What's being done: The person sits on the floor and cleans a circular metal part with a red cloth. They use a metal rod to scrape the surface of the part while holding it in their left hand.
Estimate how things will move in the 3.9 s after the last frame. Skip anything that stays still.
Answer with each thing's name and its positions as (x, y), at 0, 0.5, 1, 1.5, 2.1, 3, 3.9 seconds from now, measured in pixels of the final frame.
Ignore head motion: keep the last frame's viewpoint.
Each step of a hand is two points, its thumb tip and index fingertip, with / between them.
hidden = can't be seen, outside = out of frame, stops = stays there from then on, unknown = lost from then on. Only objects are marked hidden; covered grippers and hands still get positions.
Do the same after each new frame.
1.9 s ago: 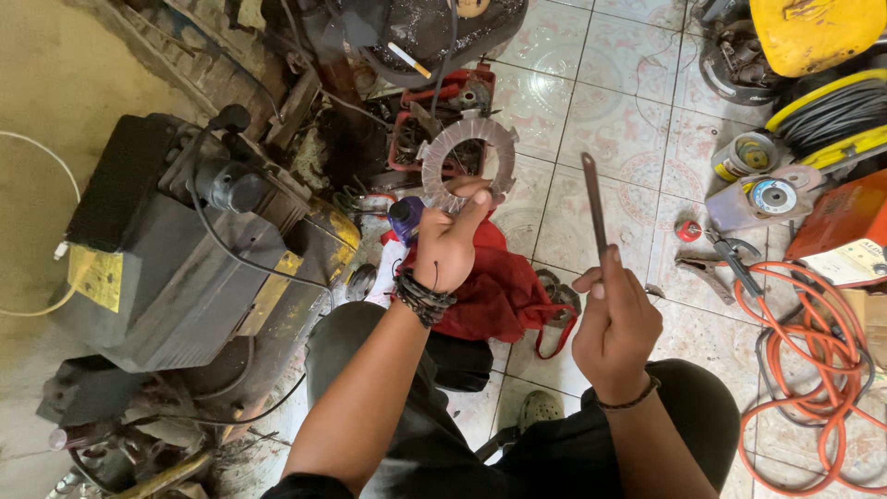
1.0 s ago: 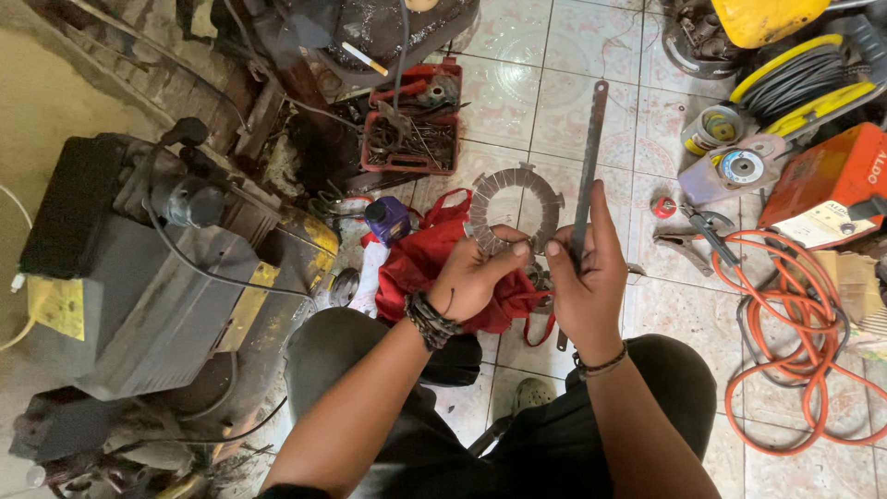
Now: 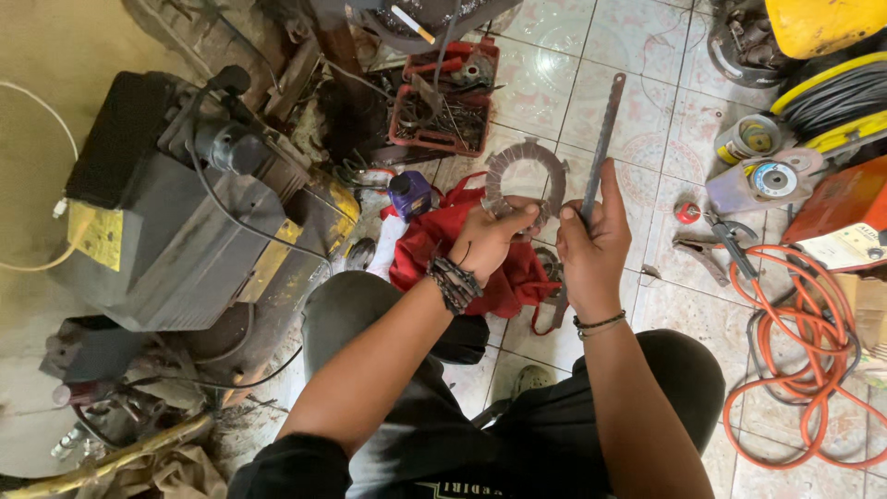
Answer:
ring-shaped clutch plate: (525, 187) (464, 147) (474, 154) (430, 141) (509, 171) (545, 146) (558, 238)
hacksaw blade: (588, 201) (518, 190) (514, 185) (508, 197) (583, 189) (588, 193) (601, 268)
left hand: (531, 200)/(539, 205) (465, 166)/(476, 168) (463, 181)/(464, 170) (453, 172)/(449, 174) (518, 199)/(517, 198) (548, 172)/(545, 180) (562, 255)/(560, 265)
right hand: (571, 217)/(610, 172) (545, 245)/(524, 199) (544, 241)/(521, 197) (548, 258)/(520, 212) (564, 209)/(601, 166) (579, 188)/(628, 159) (593, 266)/(623, 232)

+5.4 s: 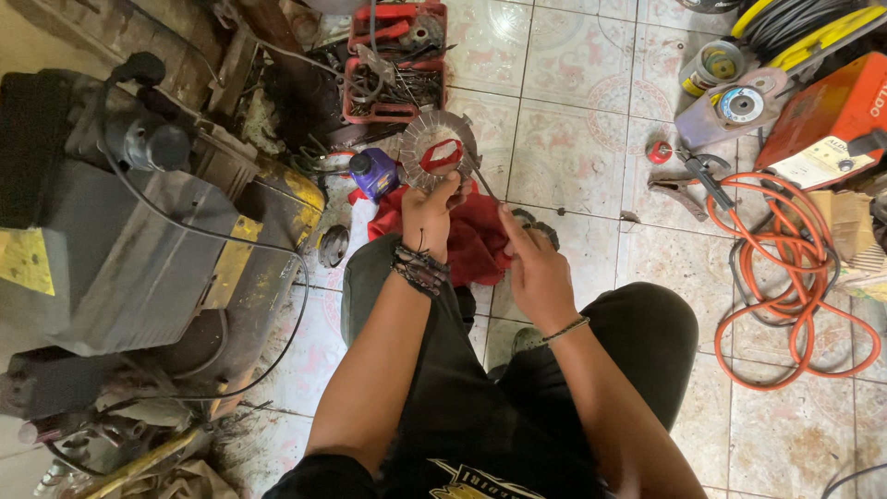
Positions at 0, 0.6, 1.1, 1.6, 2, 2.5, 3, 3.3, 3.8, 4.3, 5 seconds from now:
ring-shaped clutch plate: (438, 152) (434, 151) (436, 153) (432, 157) (405, 142) (300, 98) (295, 133) (303, 130) (286, 130) (295, 127) (279, 131)
hacksaw blade: (491, 195) (489, 195) (489, 195) (485, 201) (467, 193) (369, 156) (335, 172) (334, 163) (325, 176) (324, 169) (329, 180)
left hand: (459, 174)/(461, 174) (456, 173)/(460, 178) (455, 176)/(458, 176) (451, 180)/(453, 181) (428, 170)/(432, 171) (329, 127)/(338, 129) (313, 163)/(326, 164) (327, 169)/(338, 168) (315, 174)/(320, 171) (316, 173)/(324, 173) (302, 170)/(312, 172)
right hand: (521, 253)/(504, 208) (524, 257)/(506, 211) (525, 257)/(506, 212) (517, 257)/(498, 213) (504, 248)/(479, 205) (425, 221)/(389, 176) (388, 235)/(349, 189) (385, 226)/(348, 179) (381, 235)/(339, 191) (383, 228)/(338, 184) (384, 240)/(342, 196)

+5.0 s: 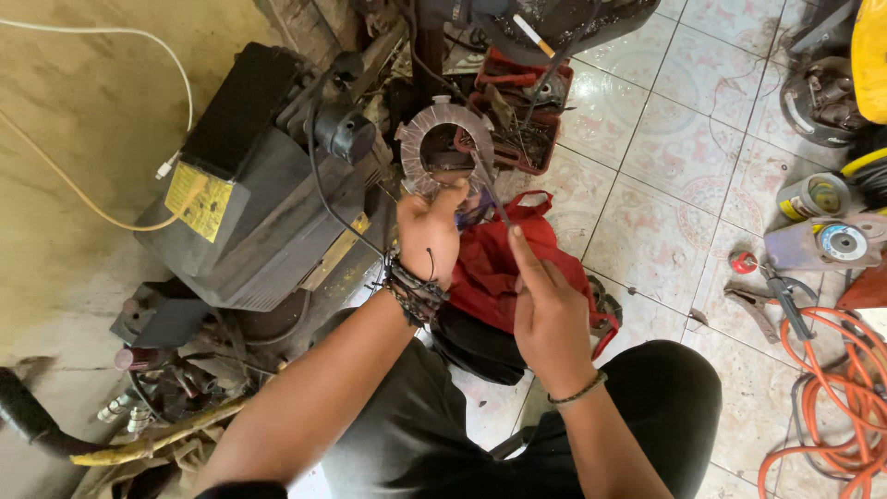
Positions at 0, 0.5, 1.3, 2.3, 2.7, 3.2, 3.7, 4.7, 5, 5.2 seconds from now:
ring-shaped clutch plate: (446, 151) (472, 156) (449, 145) (459, 149) (454, 147) (478, 163) (461, 165) (462, 163) (466, 162) (455, 163)
hacksaw blade: (503, 215) (513, 192) (518, 241) (520, 243) (518, 244) (520, 225) (515, 236) (515, 222) (517, 225) (514, 239)
left hand: (453, 192)/(460, 195) (461, 201)/(469, 207) (466, 179)/(471, 185) (478, 183)/(485, 196) (475, 178)/(485, 194) (479, 193)/(489, 208) (478, 202)/(489, 215) (477, 206)/(490, 226) (482, 198)/(495, 222) (469, 207)/(482, 224)
right hand: (534, 285)/(514, 233) (542, 267)/(525, 214) (543, 302)/(529, 254) (547, 309)/(532, 259) (544, 309)/(529, 260) (542, 291)/(528, 238) (541, 307)/(523, 252) (542, 292)/(523, 240) (548, 295)/(529, 242) (544, 309)/(524, 257)

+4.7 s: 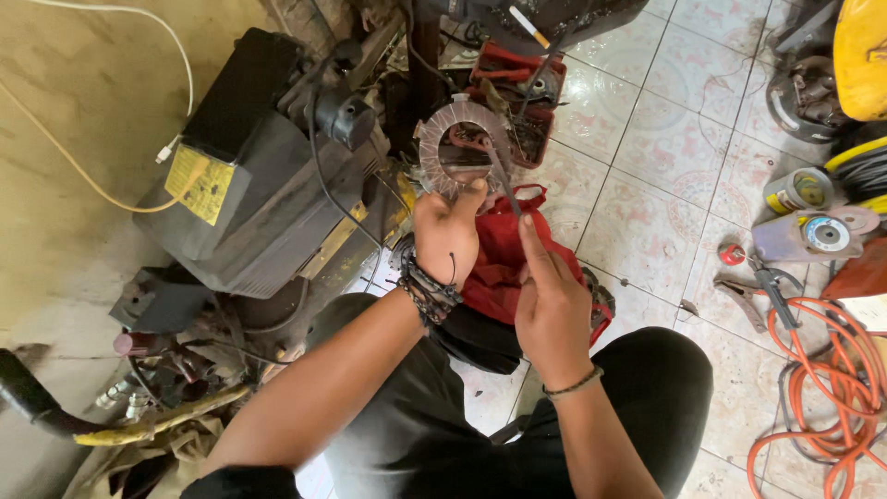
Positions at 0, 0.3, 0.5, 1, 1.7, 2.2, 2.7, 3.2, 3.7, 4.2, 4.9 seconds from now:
ring-shaped clutch plate: (464, 148) (468, 147) (457, 148) (480, 153) (476, 139) (483, 142) (461, 141) (468, 147) (444, 133) (478, 146) (499, 176)
hacksaw blade: (516, 207) (518, 209) (515, 223) (522, 209) (587, 237) (554, 223) (523, 230) (526, 214) (512, 248) (538, 228) (556, 271)
left hand: (479, 191)/(491, 211) (484, 182)/(496, 206) (470, 192)/(483, 209) (476, 192)/(486, 203) (483, 179)/(432, 230) (495, 179)/(444, 222) (474, 174)/(479, 193) (483, 187)/(479, 223) (460, 162)/(426, 217) (488, 182)/(437, 227) (492, 207)/(495, 217)
right hand: (541, 276)/(523, 223) (547, 278)/(530, 225) (543, 292)/(524, 241) (548, 279)/(532, 227) (587, 292)/(599, 264) (562, 287)/(566, 241) (541, 297)/(533, 248) (546, 284)/(537, 231) (546, 315)/(527, 264) (556, 292)/(552, 246) (593, 331)/(574, 291)

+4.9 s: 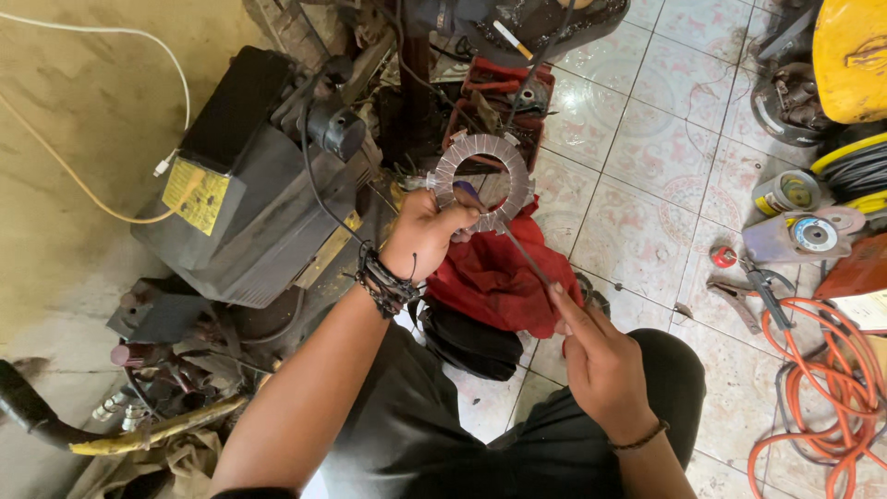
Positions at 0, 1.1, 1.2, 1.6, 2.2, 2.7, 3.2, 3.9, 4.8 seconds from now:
ring-shaped clutch plate: (481, 182) (483, 188) (480, 185) (466, 155) (440, 146) (469, 164) (439, 157) (442, 154) (447, 154)
hacksaw blade: (539, 272) (533, 269) (536, 271) (552, 255) (508, 233) (508, 203) (498, 218) (500, 213) (507, 222)
left hand: (475, 211)/(478, 222) (478, 217)/(481, 218) (475, 215)/(481, 213) (473, 190)/(481, 208) (455, 177)/(470, 194) (476, 199)/(470, 250) (449, 192)/(461, 228) (460, 186)/(473, 222) (458, 191)/(469, 229)
right hand: (578, 329)/(556, 291) (579, 321)/(550, 283) (584, 326)/(553, 286) (569, 315)/(565, 270) (533, 302)/(522, 253) (532, 275)/(520, 224) (523, 283)/(506, 234) (526, 276)/(509, 228) (535, 289)/(518, 238)

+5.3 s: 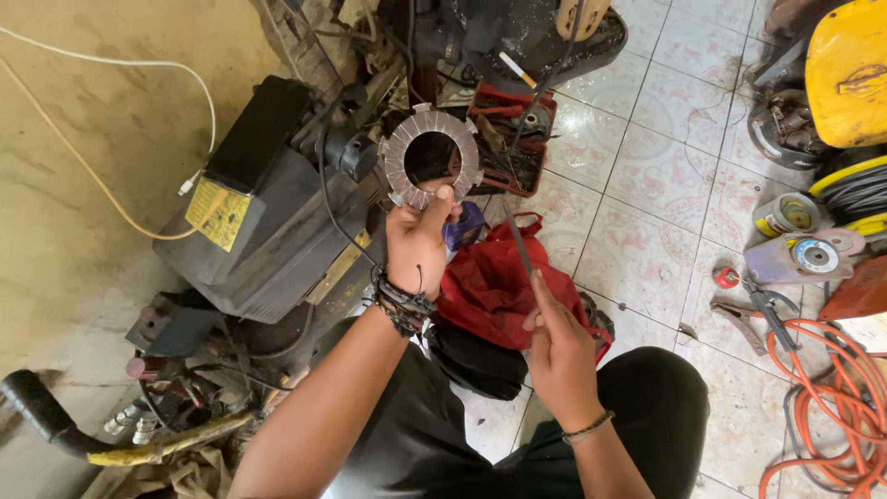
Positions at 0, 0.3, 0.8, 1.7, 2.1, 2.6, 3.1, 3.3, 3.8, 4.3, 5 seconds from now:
ring-shaped clutch plate: (431, 159) (425, 160) (431, 163) (431, 165) (453, 171) (412, 159) (428, 165) (426, 165) (431, 170) (419, 172) (419, 164)
hacksaw blade: (527, 263) (510, 253) (501, 248) (504, 250) (502, 232) (504, 264) (502, 247) (501, 249) (497, 241) (492, 248) (496, 249)
left hand: (448, 190)/(427, 249) (440, 190)/(427, 246) (447, 190)/(421, 244) (446, 192)/(447, 237) (457, 212)/(450, 251) (429, 184)/(420, 245) (443, 190)/(424, 248) (443, 190)/(428, 248) (447, 193)/(428, 255) (435, 193)/(412, 249) (437, 189)/(423, 253)
right hand: (544, 324)/(538, 278) (529, 313)/(523, 268) (530, 313)/(514, 265) (531, 313)/(517, 265) (529, 297)/(511, 245) (541, 327)/(519, 278) (532, 311)/(516, 263) (531, 313)/(514, 265) (529, 304)/(510, 256) (528, 311)/(504, 262) (525, 312)/(510, 264)

